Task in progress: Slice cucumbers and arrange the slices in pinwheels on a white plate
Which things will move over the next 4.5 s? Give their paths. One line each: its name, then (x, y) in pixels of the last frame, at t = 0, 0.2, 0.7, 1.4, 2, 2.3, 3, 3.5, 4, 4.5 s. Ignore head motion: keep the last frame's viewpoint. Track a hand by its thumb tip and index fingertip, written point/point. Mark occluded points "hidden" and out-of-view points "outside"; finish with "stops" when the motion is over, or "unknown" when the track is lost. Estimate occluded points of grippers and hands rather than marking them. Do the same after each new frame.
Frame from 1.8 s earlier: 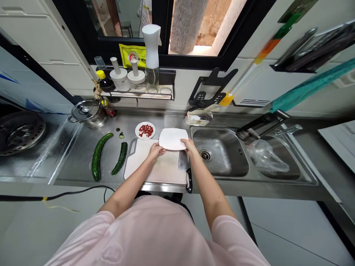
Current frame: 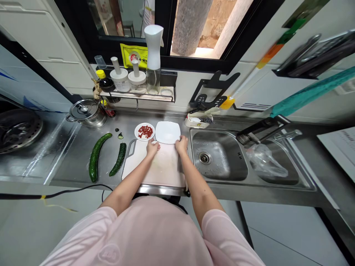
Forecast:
black-handled kitchen knife: (184, 170) (184, 170) (185, 167) (184, 167) (187, 165) (183, 164) (166, 163) stops
shorter dark green cucumber: (120, 160) (120, 160) (119, 163) (118, 158) (131, 157) (139, 161) stops
left hand: (158, 143)/(154, 139) (151, 143)/(149, 139) (130, 150)/(126, 145) (125, 154)/(119, 150) (138, 157)/(137, 148) (146, 164)/(148, 155) (146, 166)/(148, 157) (146, 166)/(148, 157) (147, 166)/(148, 157) (148, 165)/(148, 156)
right hand: (179, 141)/(180, 137) (181, 145)/(182, 141) (184, 168)/(189, 164) (183, 170)/(188, 165) (187, 164)/(189, 166) (183, 161)/(184, 163) (168, 165)/(168, 164) stops

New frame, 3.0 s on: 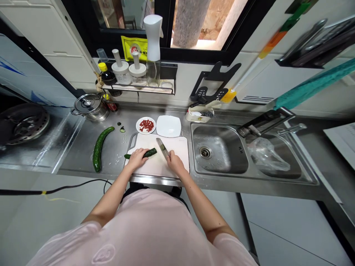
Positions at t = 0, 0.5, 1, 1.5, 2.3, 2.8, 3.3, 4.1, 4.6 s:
left hand: (147, 158)/(149, 150) (147, 158)/(149, 150) (148, 158)/(149, 149) (149, 156)/(149, 148) (153, 153)/(154, 150) stops
right hand: (168, 156)/(169, 156) (168, 158)/(168, 158) (168, 158)/(168, 158) (168, 158)/(168, 158) (165, 158)/(165, 157) (164, 159)/(164, 158) (164, 160)/(164, 159) (168, 166)/(167, 164) (166, 163)/(165, 162)

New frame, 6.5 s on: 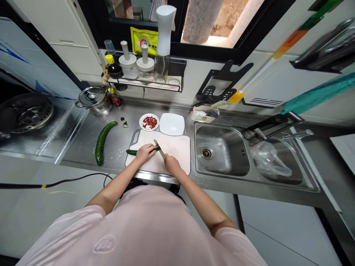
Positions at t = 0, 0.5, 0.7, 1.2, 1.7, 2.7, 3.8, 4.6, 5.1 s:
right hand: (166, 159)/(165, 158) (165, 157)/(164, 156) (164, 156)/(163, 154) (162, 153)/(161, 152) (162, 152)/(160, 151) (167, 161)/(165, 159) (163, 155)/(162, 153) (169, 165)/(167, 163) (168, 164)/(166, 162)

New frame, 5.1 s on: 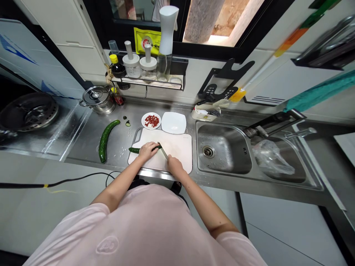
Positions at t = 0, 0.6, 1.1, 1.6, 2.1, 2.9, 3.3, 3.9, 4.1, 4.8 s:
black-handled kitchen knife: (166, 157) (162, 148) (164, 153) (167, 156) (171, 152) (177, 151) stops
thin round cucumber slice: hidden hidden hidden hidden hidden (170, 146) (167, 147) (161, 140) (150, 134) (146, 131)
left hand: (157, 148)/(159, 145) (157, 149)/(159, 145) (157, 149)/(159, 145) (157, 149)/(159, 145) (158, 149)/(159, 144) (160, 141)/(160, 138) (168, 148)/(167, 145) (161, 139)/(159, 139) (150, 134)/(149, 134) (144, 132)/(144, 130)
right hand: (170, 162)/(169, 160) (167, 155)/(165, 153) (169, 158)/(167, 156) (171, 162)/(169, 160) (174, 158)/(174, 157) (179, 153)/(179, 148) (176, 154)/(175, 148) (177, 155)/(177, 149) (180, 155)/(179, 150) (181, 156)/(181, 151)

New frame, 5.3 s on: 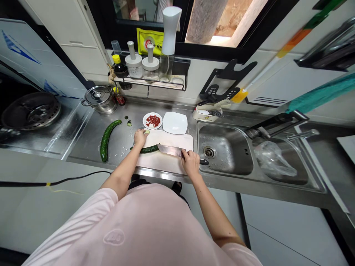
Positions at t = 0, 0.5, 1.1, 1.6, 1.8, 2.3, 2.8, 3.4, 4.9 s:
black-handled kitchen knife: (179, 153) (178, 153) (180, 148) (171, 147) (168, 150) (166, 149) (166, 149) (167, 153) (165, 150)
left hand: (147, 134)/(146, 132) (147, 133)/(146, 132) (150, 140)/(150, 137) (158, 146)/(159, 145) stops
right hand: (183, 157)/(182, 151) (183, 158)/(183, 151) (182, 152)/(181, 150) (172, 152)/(173, 155) (170, 153)/(171, 154) (169, 154)/(170, 154) (169, 154)/(169, 154) (171, 158)/(171, 157) (169, 155)/(168, 155)

